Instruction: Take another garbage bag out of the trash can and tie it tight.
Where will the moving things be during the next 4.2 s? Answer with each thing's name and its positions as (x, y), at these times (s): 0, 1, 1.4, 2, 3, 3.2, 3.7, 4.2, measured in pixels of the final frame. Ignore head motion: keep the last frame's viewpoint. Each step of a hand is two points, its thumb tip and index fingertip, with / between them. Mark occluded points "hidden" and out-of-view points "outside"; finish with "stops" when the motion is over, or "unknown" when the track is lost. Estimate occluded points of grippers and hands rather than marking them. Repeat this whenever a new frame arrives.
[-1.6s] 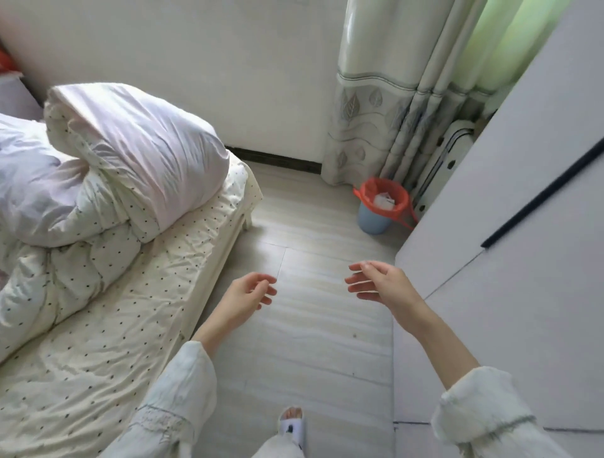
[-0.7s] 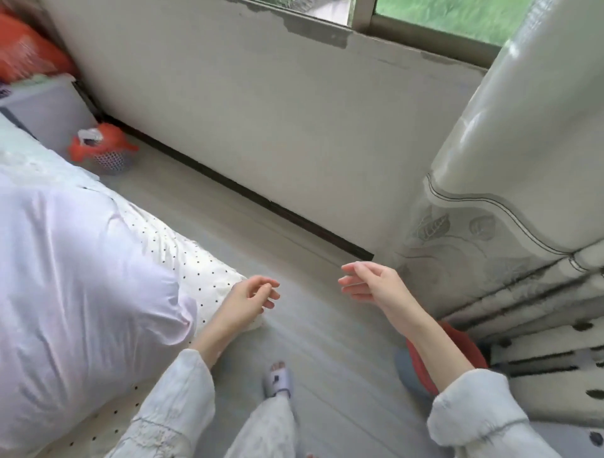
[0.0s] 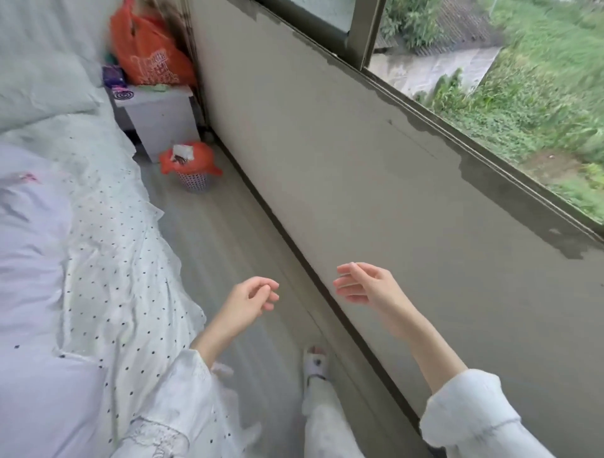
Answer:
orange-red garbage bag: (189, 159) (189, 159) (189, 159) (189, 159) (187, 154) (185, 148) (181, 141) (180, 131)
left hand: (267, 285)/(280, 288) (159, 107)/(167, 106) (156, 113)/(162, 114) (164, 155)/(157, 159) (162, 158)/(163, 158) (161, 157)/(162, 155) (157, 148)/(159, 145) (164, 129)/(165, 128)
right hand: (348, 267)/(334, 272) (204, 87)/(200, 95) (198, 96)/(195, 100) (220, 151)/(221, 156) (220, 155)/(218, 152) (215, 146)/(214, 143) (203, 135)/(201, 135) (199, 129)/(198, 127)

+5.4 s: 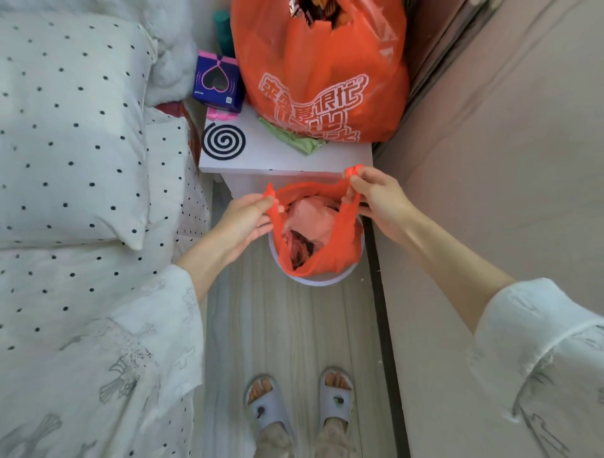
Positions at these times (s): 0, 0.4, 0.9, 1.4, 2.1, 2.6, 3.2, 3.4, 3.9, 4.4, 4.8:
orange-red garbage bag: (317, 229) (317, 237) (315, 243) (309, 238) (360, 437) (326, 407) (320, 382) (318, 373) (318, 378) (315, 378) (308, 381)
lavender perforated wastebasket: (316, 264) (307, 277) (295, 259) stops
left hand: (272, 196)/(278, 197) (269, 197)/(276, 200) (258, 194)/(265, 195) (258, 168)/(271, 165) (311, 382)/(320, 399) (293, 364)/(291, 368) (322, 364)/(297, 316) (318, 349)/(311, 326) (276, 334)/(282, 348) (302, 358)/(302, 359) (281, 348)/(288, 363)
right hand: (355, 176)/(346, 181) (362, 170)/(353, 174) (358, 169)/(350, 172) (389, 164)/(375, 172) (400, 371)/(396, 355) (352, 350)/(351, 358) (329, 347)/(353, 309) (333, 349)/(338, 325) (364, 331)/(362, 348) (339, 338)/(337, 347) (353, 331)/(348, 352)

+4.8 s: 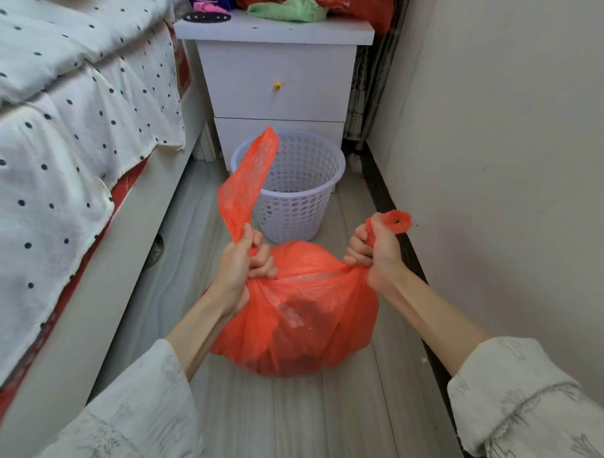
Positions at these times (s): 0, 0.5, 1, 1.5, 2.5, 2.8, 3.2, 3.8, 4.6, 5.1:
orange-red garbage bag: (297, 310) (293, 349) (292, 348) (300, 351) (300, 356) (302, 351) (299, 330) (315, 331) (303, 360) (314, 365)
left hand: (249, 220)/(259, 242) (259, 245)/(275, 257) (280, 258)/(272, 290) (281, 270)/(275, 283) (290, 292)/(307, 278) (263, 241)/(276, 242) (236, 243)/(224, 252) (202, 276)/(198, 273) (231, 294)/(237, 280) (255, 266)/(267, 288)
right hand: (371, 209)/(364, 236) (331, 262)/(325, 266) (285, 256)/(294, 281) (314, 266)/(327, 292) (320, 264)/(321, 253) (343, 229)/(326, 244) (373, 232)/(375, 241) (434, 283)/(433, 276) (351, 288)/(346, 301) (392, 249)/(385, 280)

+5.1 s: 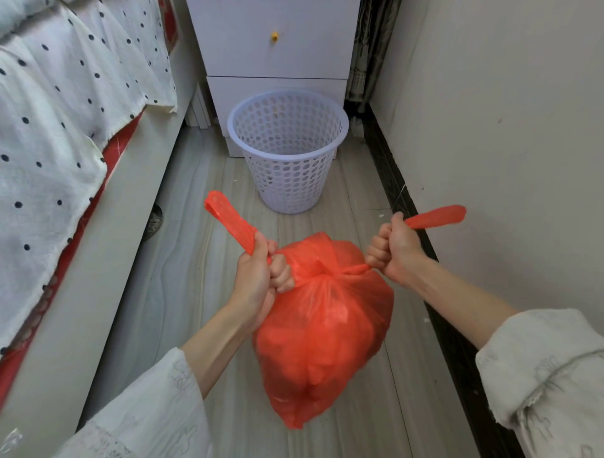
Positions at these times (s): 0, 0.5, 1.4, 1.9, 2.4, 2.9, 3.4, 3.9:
orange-red garbage bag: (321, 324) (323, 305) (311, 343) (300, 340) (299, 337) (313, 316) (315, 317) (316, 321)
left hand: (259, 228)/(273, 250) (254, 225)/(262, 249) (252, 208)/(245, 230) (271, 229)/(270, 226) (285, 273)/(288, 282) (309, 258)/(298, 272) (300, 281)/(310, 277) (324, 292)/(326, 287)
right hand: (399, 209)/(392, 239) (386, 211)/(393, 237) (288, 300)/(286, 301) (280, 269)/(295, 289) (300, 260)/(296, 283) (316, 252)/(311, 268) (321, 275)/(327, 279) (329, 303)/(324, 299)

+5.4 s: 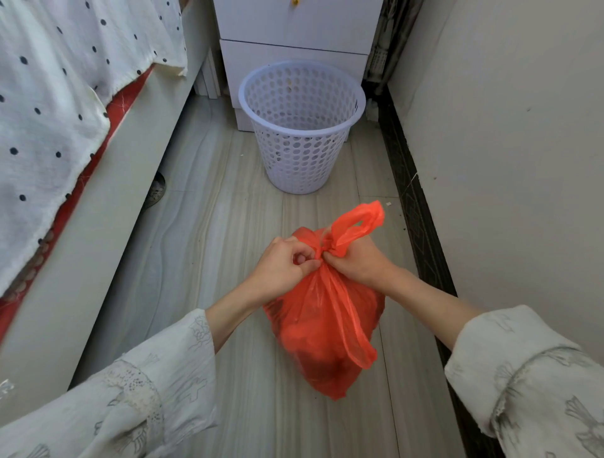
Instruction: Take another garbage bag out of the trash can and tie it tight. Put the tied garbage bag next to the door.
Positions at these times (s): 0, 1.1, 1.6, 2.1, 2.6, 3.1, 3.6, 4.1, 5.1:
orange-red garbage bag: (326, 310) (322, 308) (307, 297) (344, 286) (330, 291) hidden hidden hidden hidden
left hand: (320, 260)/(313, 263) (314, 260)/(316, 253) (307, 259)/(299, 261) (342, 263)/(326, 264) (279, 324)/(269, 318) unknown
right hand: (322, 250)/(325, 253) (324, 261)/(323, 247) (332, 232)/(329, 239) (362, 220)/(366, 222) (361, 268)/(355, 277) unknown

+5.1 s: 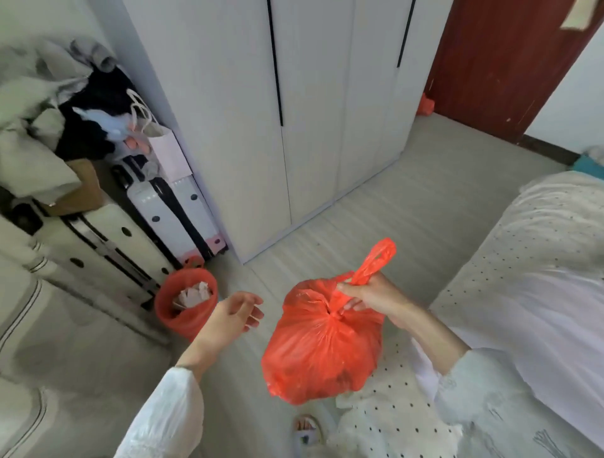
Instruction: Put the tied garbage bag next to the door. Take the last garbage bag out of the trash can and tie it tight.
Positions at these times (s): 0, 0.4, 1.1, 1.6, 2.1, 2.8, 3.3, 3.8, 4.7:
orange-red garbage bag: (323, 338) (342, 211) (425, 100) (489, 68) (501, 38) (477, 36) (432, 59) (409, 93) (415, 69)
left hand: (249, 297)/(262, 304) (283, 180)/(293, 183) (394, 93)/(400, 92) (453, 60)/(459, 60) (481, 31)/(487, 31) (457, 32)/(463, 28) (426, 56)/(430, 52) (411, 89)/(414, 86) (420, 71)/(422, 70)
right hand: (337, 285)/(333, 286) (355, 176)/(355, 182) (446, 83)/(442, 81) (502, 55)/(500, 54) (512, 27)/(510, 29) (478, 26)/(479, 27) (436, 56)/(437, 54) (412, 89)/(412, 87) (424, 71)/(424, 72)

